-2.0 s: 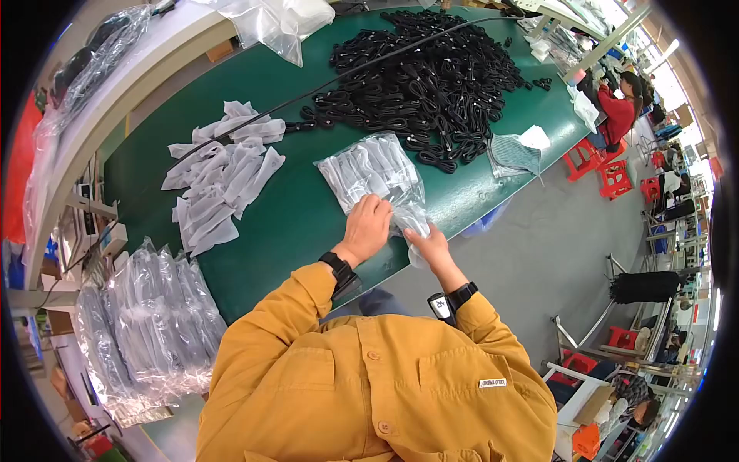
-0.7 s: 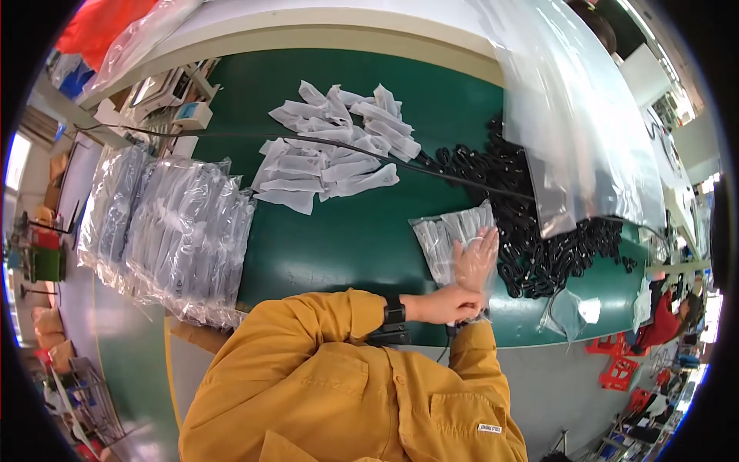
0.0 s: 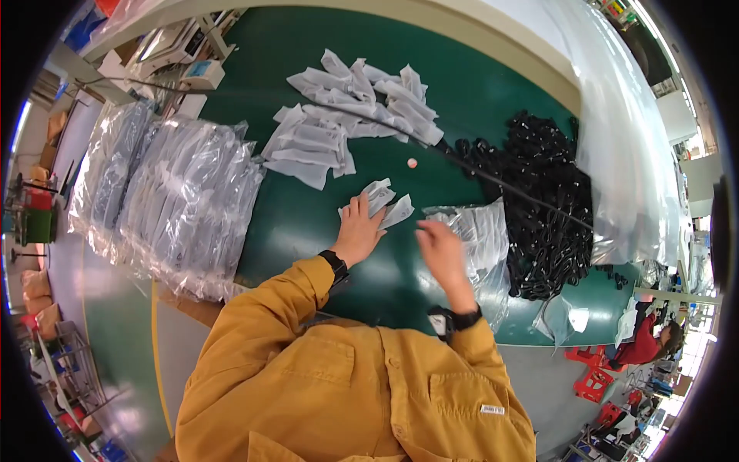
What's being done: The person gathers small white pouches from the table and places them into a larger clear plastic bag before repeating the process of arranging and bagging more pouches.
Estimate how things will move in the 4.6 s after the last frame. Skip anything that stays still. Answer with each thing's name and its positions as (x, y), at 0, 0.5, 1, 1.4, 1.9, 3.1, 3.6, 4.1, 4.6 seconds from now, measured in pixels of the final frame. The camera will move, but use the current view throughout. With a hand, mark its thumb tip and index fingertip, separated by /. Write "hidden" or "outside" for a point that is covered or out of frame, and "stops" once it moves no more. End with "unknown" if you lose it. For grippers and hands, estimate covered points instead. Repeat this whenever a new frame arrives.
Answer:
bunch of small white pouches: (379, 204) (366, 220) (355, 234) (358, 231) (341, 268) (351, 281) (346, 271) (340, 265) (338, 264)
small white pouch: (297, 172) (297, 172) (297, 172) (297, 172) (297, 172) (297, 172) (314, 189) (335, 232) (337, 237)
left hand: (381, 232)/(384, 207) (350, 261)/(350, 240) (338, 257)/(334, 238) (320, 284)/(323, 273) (324, 284)/(329, 276) (337, 291)/(346, 270) (340, 288)/(337, 253) (333, 277)/(330, 249) (333, 275)/(330, 251)
right hand: (423, 233)/(423, 223) (379, 182)/(375, 174) (359, 208)/(362, 210) (349, 234)/(358, 219) (368, 258)/(362, 244) (338, 230)/(332, 218) (313, 169)/(317, 161) (359, 235)/(362, 227) (362, 240)/(358, 228)

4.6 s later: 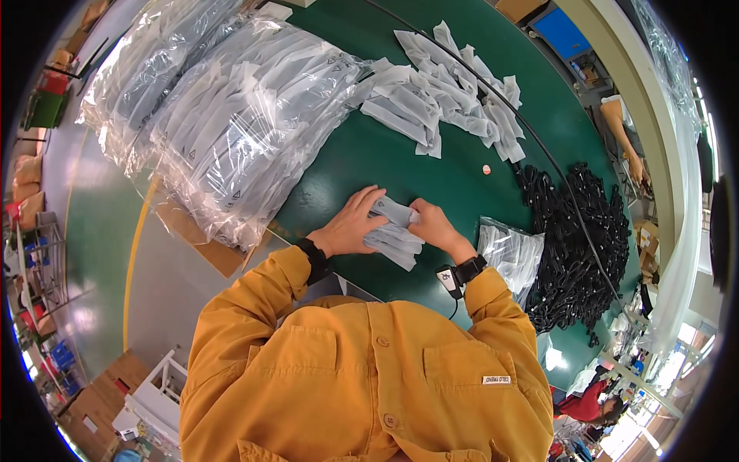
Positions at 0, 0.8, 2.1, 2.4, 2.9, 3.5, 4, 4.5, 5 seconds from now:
clear plastic bag of pouches: (510, 259) (510, 259) (510, 259) (510, 259) (508, 270) (490, 242) (487, 236) stops
bunch of small white pouches: (391, 241) (395, 239) (384, 236) (473, 364) (496, 306) (506, 314) stops
left hand: (376, 249)/(383, 224) (375, 251)/(390, 215) (390, 215)/(395, 210) (469, 328)/(481, 316) (502, 310)/(497, 306) (495, 287)/(504, 280) (481, 279)/(492, 267) (485, 273)/(490, 249) (486, 262)/(488, 239)
right hand: (413, 221)/(413, 209) (400, 127)/(404, 123) (376, 259)/(400, 224) (462, 381)/(467, 350) (487, 327)/(494, 300) (500, 322)/(504, 307) (495, 324)/(498, 306) (501, 321)/(498, 304) (501, 321)/(497, 304)

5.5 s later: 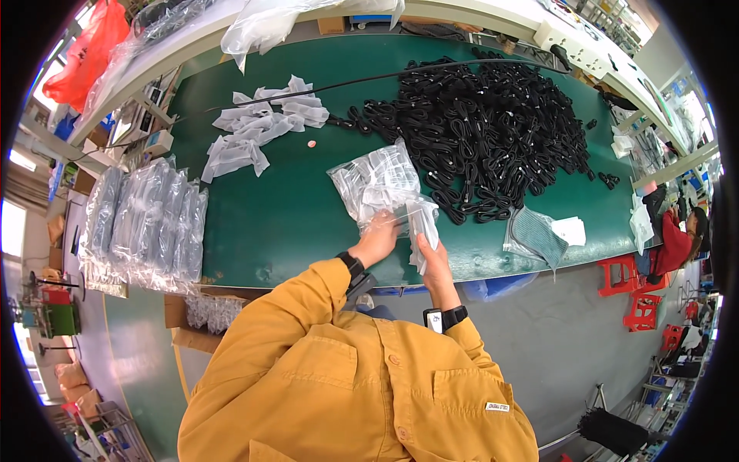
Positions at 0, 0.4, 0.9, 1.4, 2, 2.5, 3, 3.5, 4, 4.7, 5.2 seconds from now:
clear plastic bag of pouches: (380, 187) (378, 188) (380, 190) (374, 186) (375, 192) (379, 197) (383, 203) (382, 206) (381, 211) stops
bunch of small white pouches: (423, 230) (416, 231) (411, 229) (384, 210) (373, 196) (364, 201) (365, 211) (361, 214) (362, 217) (360, 221) (358, 221)
left hand: (394, 230)/(394, 216) (379, 208)/(373, 193) (385, 249)/(393, 236) (359, 206)/(357, 207) (371, 245)/(375, 241) (331, 182)/(335, 173) (354, 177)/(366, 165) (361, 182)/(372, 171) (361, 182)/(369, 171) (367, 186)/(375, 176) (370, 187)/(370, 177)
right hand: (420, 234)/(416, 227) (413, 237)/(410, 230) (405, 242)/(414, 226) (379, 218)/(375, 206) (354, 213)/(377, 181) (360, 221)/(371, 184) (364, 235)/(375, 197) (359, 237)/(369, 205) (359, 240)/(372, 208) (356, 244)/(369, 208) (353, 243)/(373, 210)

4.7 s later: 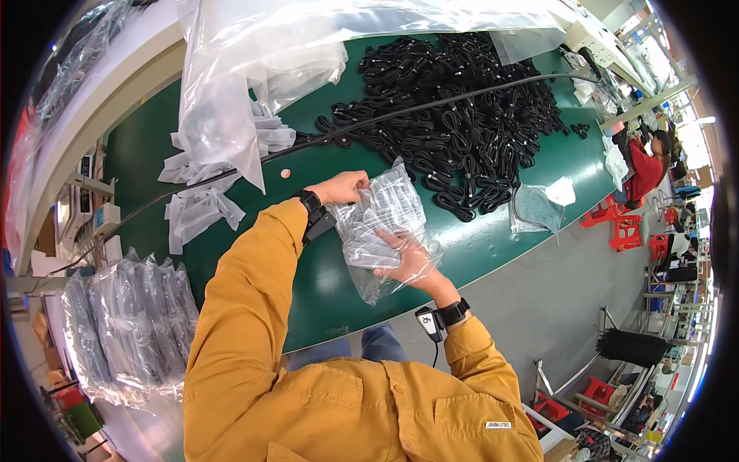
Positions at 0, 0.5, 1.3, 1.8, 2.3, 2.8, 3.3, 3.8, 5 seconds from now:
clear plastic bag of pouches: (385, 225) (386, 227) (376, 217) (376, 219) (370, 222) (376, 226) (370, 229) (369, 228) (353, 231)
bunch of small white pouches: (372, 248) (371, 249) (359, 231) hidden hidden hidden hidden hidden hidden
left hand: (360, 202)/(365, 188) (364, 203)/(363, 192) (365, 262)/(366, 255) (382, 282)/(384, 278) (365, 260)/(367, 254) (346, 208)/(348, 200) (354, 235)/(348, 209) (361, 304)/(362, 298) (373, 297)/(375, 294)
right hand: (376, 274)/(378, 231) (372, 274)/(382, 232) (363, 254)/(377, 213) (358, 241)/(381, 203) (364, 248)/(371, 213) (365, 258)/(365, 219) (356, 258)/(358, 219) (349, 248)/(361, 209) (347, 252)/(355, 219)

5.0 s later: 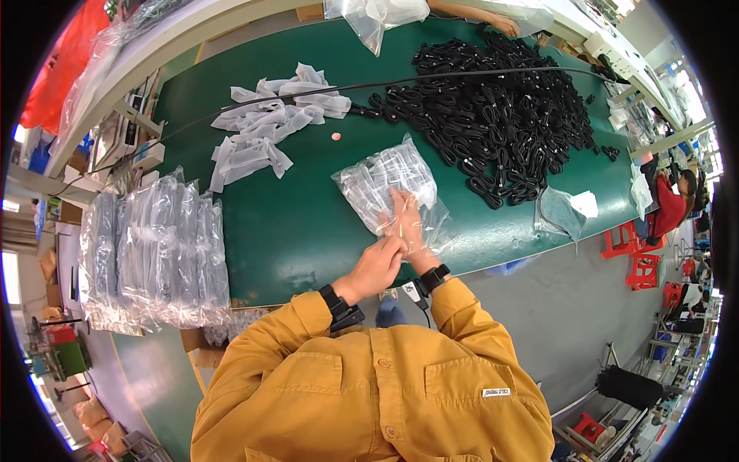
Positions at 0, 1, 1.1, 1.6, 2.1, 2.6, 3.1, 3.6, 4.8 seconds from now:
clear plastic bag of pouches: (391, 194) (380, 194) (375, 191) (371, 187) (369, 190) (367, 182) (374, 185) (373, 182) (384, 194)
left hand: (401, 255)/(403, 252) (412, 257)/(412, 250) (416, 261)/(418, 255) (399, 246)/(400, 243) (391, 248)/(389, 246) (398, 251)/(397, 249) (399, 253)/(400, 249) (409, 252)/(413, 244) (399, 152)/(403, 151)
right hand: (381, 217)/(393, 187) (388, 222)/(391, 222) (386, 214)/(386, 216) (356, 222)/(363, 224) (363, 208)/(368, 214) (359, 206)/(364, 213) (401, 193)/(404, 196) (389, 185)/(389, 186) (414, 202)/(417, 192)

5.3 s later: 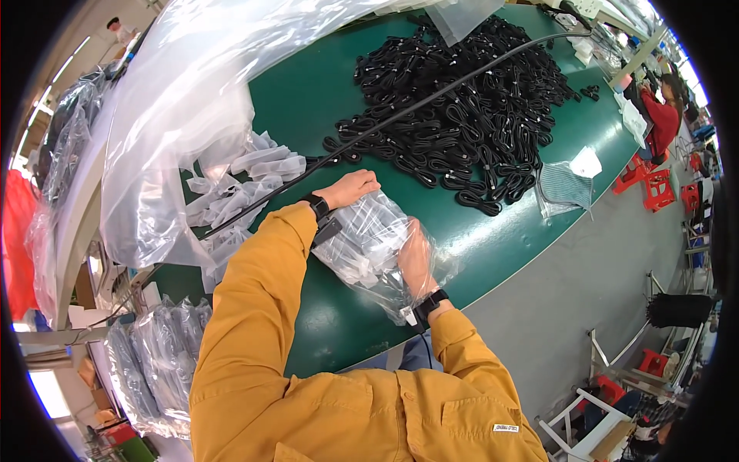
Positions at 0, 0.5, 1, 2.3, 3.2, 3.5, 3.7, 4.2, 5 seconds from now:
clear plastic bag of pouches: (373, 247) (368, 250) (368, 249) (379, 234) (334, 253) stops
small white pouch: hidden hidden hidden (263, 240) (264, 257) (269, 265) (252, 271) (245, 271) (309, 329)
small white pouch: hidden hidden hidden (232, 248) (289, 249) (290, 260) (284, 260) (289, 258) (280, 259)
small white pouch: hidden hidden hidden (234, 262) (296, 264) (287, 279) stops
left hand: (375, 186)/(371, 187) (378, 193)/(372, 192) (330, 203)/(327, 193) (363, 200)/(353, 191) (285, 265)/(266, 257) (282, 295)/(275, 293) (273, 294)/(268, 296) (272, 315)/(277, 316) (303, 328)/(313, 328)
right hand: (403, 237)/(408, 220) (404, 235)/(407, 222) (391, 257)/(394, 251) (383, 246)/(395, 239) (303, 272)/(292, 262) (286, 274)/(267, 263) (276, 290)/(252, 286) (248, 275)/(246, 273) (288, 261)/(280, 253)

